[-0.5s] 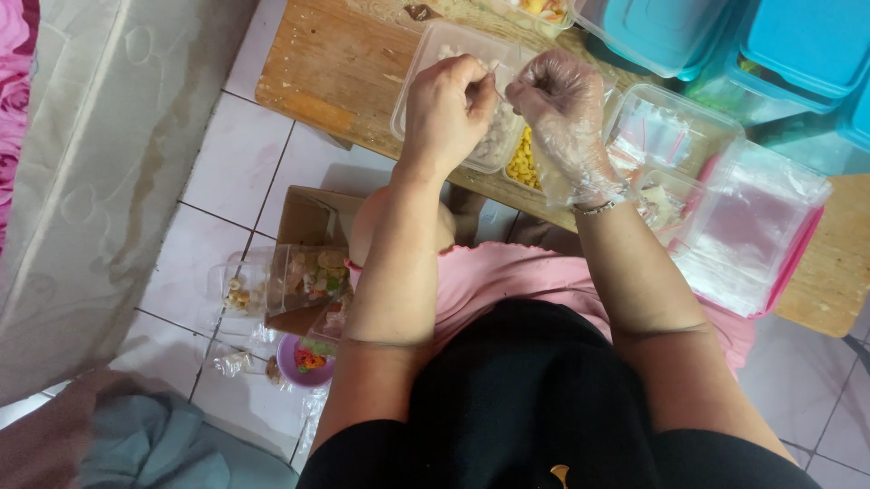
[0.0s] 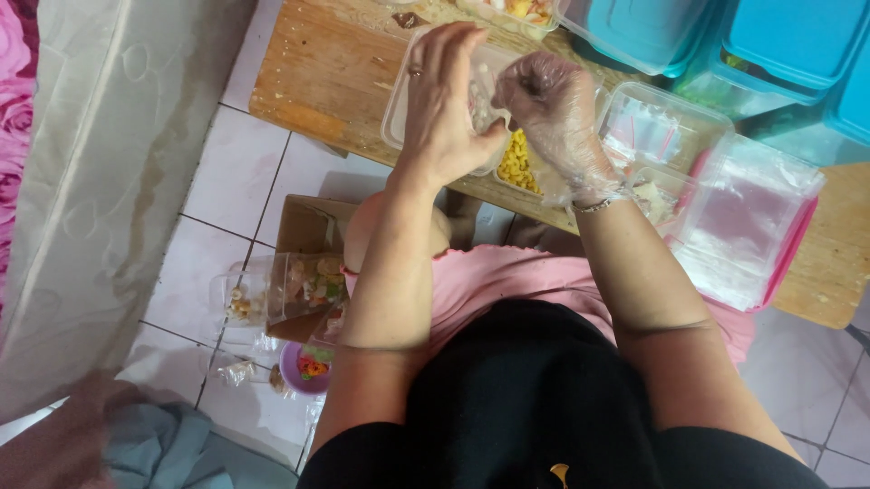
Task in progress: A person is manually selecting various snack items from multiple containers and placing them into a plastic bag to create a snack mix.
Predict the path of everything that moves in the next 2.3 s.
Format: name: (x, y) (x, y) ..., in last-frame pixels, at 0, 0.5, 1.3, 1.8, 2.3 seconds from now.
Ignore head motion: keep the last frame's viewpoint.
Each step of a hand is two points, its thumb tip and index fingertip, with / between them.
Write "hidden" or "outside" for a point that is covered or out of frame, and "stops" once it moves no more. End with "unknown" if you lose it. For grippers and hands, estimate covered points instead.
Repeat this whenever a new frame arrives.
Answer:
left hand: (499, 118)/(485, 40) (501, 113)/(490, 94) (485, 111)/(483, 100) (499, 114)/(493, 119) (490, 97)/(474, 124)
right hand: (505, 88)/(503, 88) (503, 98)/(522, 89) (494, 122)/(495, 104) (528, 99)/(523, 88) (539, 119)/(541, 103)

